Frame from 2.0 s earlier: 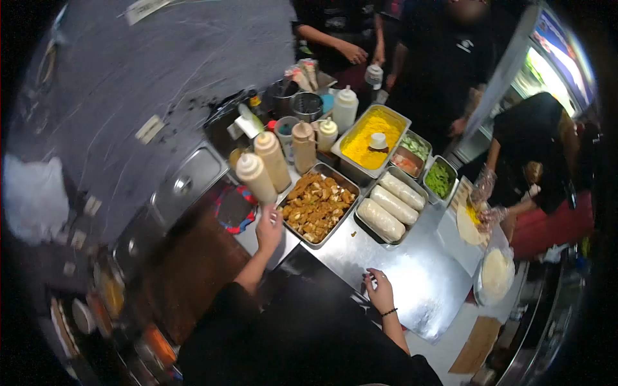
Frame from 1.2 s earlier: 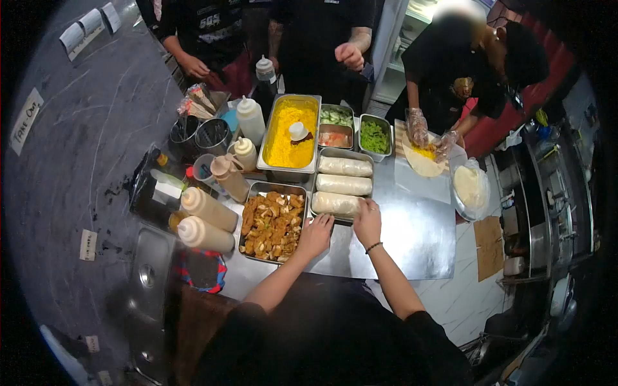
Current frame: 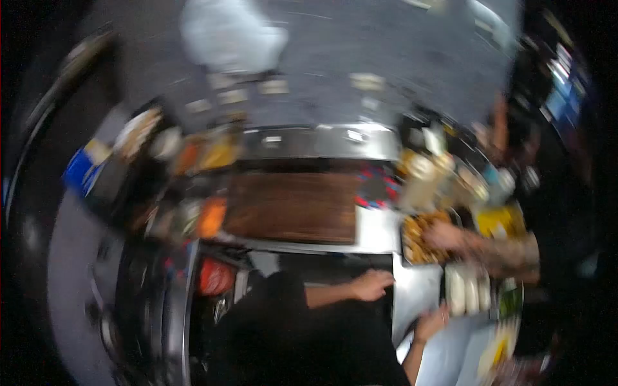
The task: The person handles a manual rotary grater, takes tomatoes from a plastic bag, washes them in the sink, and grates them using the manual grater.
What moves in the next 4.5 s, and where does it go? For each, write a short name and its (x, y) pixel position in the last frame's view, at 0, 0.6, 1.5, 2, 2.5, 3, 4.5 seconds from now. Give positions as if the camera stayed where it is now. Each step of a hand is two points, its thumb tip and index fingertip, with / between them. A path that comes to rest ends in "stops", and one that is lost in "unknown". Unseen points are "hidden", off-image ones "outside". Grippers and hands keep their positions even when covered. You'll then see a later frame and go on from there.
left hand: (382, 290)/(394, 279) (315, 314)/(317, 300) (368, 329)/(376, 315) (399, 309)/(409, 301) (429, 289)/(449, 283) (424, 295)/(449, 283) (426, 294)/(453, 284)
right hand: (428, 312)/(444, 298) (421, 313)/(438, 301) (404, 358)/(414, 352) (416, 332)/(427, 326) (425, 306)/(451, 300) (408, 301)/(446, 304) (415, 301)/(449, 303)

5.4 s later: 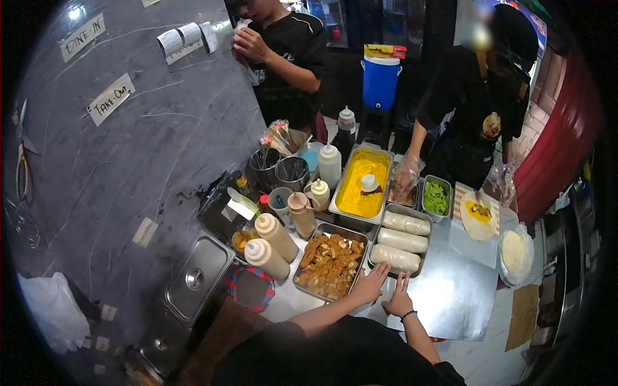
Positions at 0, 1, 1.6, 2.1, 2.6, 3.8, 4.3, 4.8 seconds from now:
right hand: (382, 302)/(404, 270) (383, 300)/(404, 270) (382, 300)/(404, 269) (391, 291)/(408, 269) (413, 281)/(417, 273) (392, 307)/(391, 298) (427, 327)/(427, 318) (453, 347)/(452, 340)

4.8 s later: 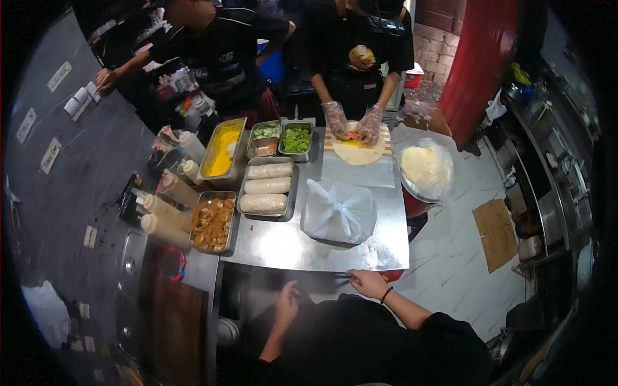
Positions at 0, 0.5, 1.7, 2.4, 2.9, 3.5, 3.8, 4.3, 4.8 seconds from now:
left hand: (293, 295)/(295, 281) (294, 298)/(294, 283) (313, 297)/(316, 280) (352, 286)/(362, 272) (426, 287)/(425, 274) (482, 250)/(480, 249) (529, 213)/(529, 209) (516, 226)/(513, 225) (532, 202)/(530, 201)
right hand: (352, 279)/(348, 271) (339, 286)/(336, 279) (351, 291)/(350, 285) (384, 307)/(384, 301) (486, 306)/(485, 302) (529, 274)/(529, 271) (551, 251)/(551, 252) (562, 227)/(562, 225) (567, 217)/(566, 217)

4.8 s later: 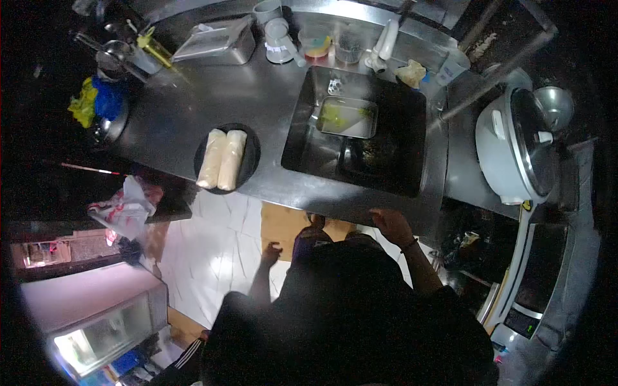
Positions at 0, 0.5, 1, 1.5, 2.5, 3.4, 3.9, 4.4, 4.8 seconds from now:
gray manual rotary grater: (276, 33) (276, 33) (276, 33) (275, 34) (278, 80) (278, 86) (282, 95) (289, 76) (316, 96)
left hand: (282, 243)/(279, 239) (284, 218)/(285, 217) (279, 235)/(273, 229) (280, 227)/(277, 220) (286, 102)/(254, 90) (279, 106)/(273, 91) (281, 110)/(270, 89) (284, 104)/(267, 80) (301, 141)/(284, 103)
right hand: (373, 216)/(372, 209) (378, 200)/(380, 188) (272, 50)/(291, 25) (263, 31)/(283, 16) (273, 75)/(279, 56) (275, 76)/(277, 59) (281, 96)/(279, 68) (305, 57)/(307, 40) (323, 63)/(307, 25)

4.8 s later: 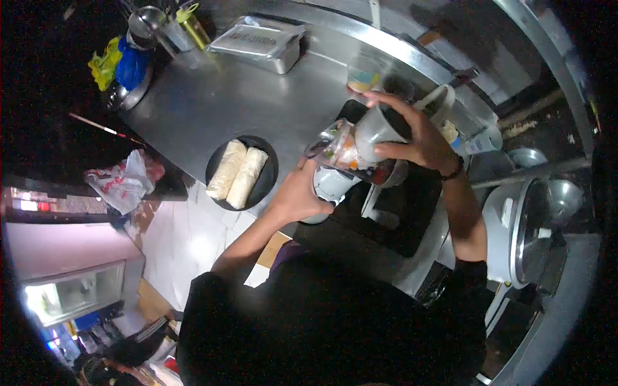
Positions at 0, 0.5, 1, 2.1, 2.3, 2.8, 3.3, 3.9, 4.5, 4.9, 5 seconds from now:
gray manual rotary grater: (354, 154) (390, 202) (403, 219) (392, 231) (393, 231) (386, 224) (387, 230) (383, 234) (378, 239) (372, 239) (367, 244)
left hand: (328, 202)/(321, 155) (356, 238)/(356, 189) (380, 262)/(378, 216) (378, 277)/(368, 232) (377, 272)/(364, 230) (374, 265)/(357, 230) (371, 268)/(358, 234) (357, 265)/(351, 240) (349, 270)/(343, 248) (349, 271)/(338, 248) (347, 273)/(334, 252)
right hand: (381, 145)/(378, 91) (420, 205)/(421, 158) (441, 217)/(445, 162) (410, 253)/(426, 199) (416, 243)/(431, 199) (432, 211)/(416, 203) (433, 212)/(423, 207) (429, 213)/(415, 200) (409, 223)/(410, 205) (418, 218)/(411, 204) (419, 215)/(412, 201)

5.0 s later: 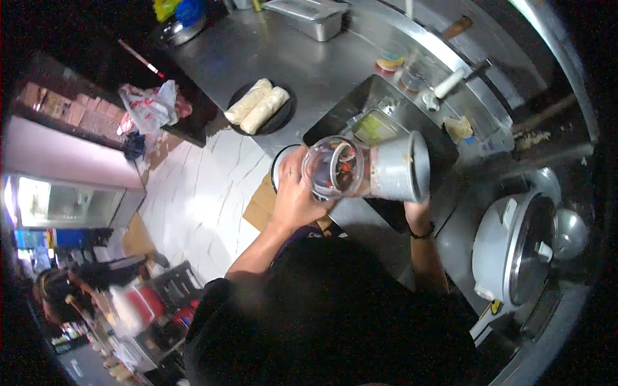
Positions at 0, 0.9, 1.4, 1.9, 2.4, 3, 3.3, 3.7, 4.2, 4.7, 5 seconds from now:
gray manual rotary grater: (355, 170) (176, 328) outside outside outside (143, 372) (141, 365) (134, 357) stops
left hand: (327, 193)/(318, 148) (193, 348)/(172, 344) outside outside outside (148, 379)/(141, 375) (142, 373)/(134, 364) (133, 365)/(126, 354) (129, 361)/(121, 352) (99, 328)/(98, 327) (99, 320)/(99, 318)
right hand: (416, 170)/(411, 157) (172, 289)/(176, 287) (155, 358)/(155, 356) outside outside (123, 359)/(113, 354) (124, 352)/(120, 347) (126, 350)/(123, 346) (132, 351)/(131, 348) (126, 355)/(122, 352) (126, 363)/(125, 361)

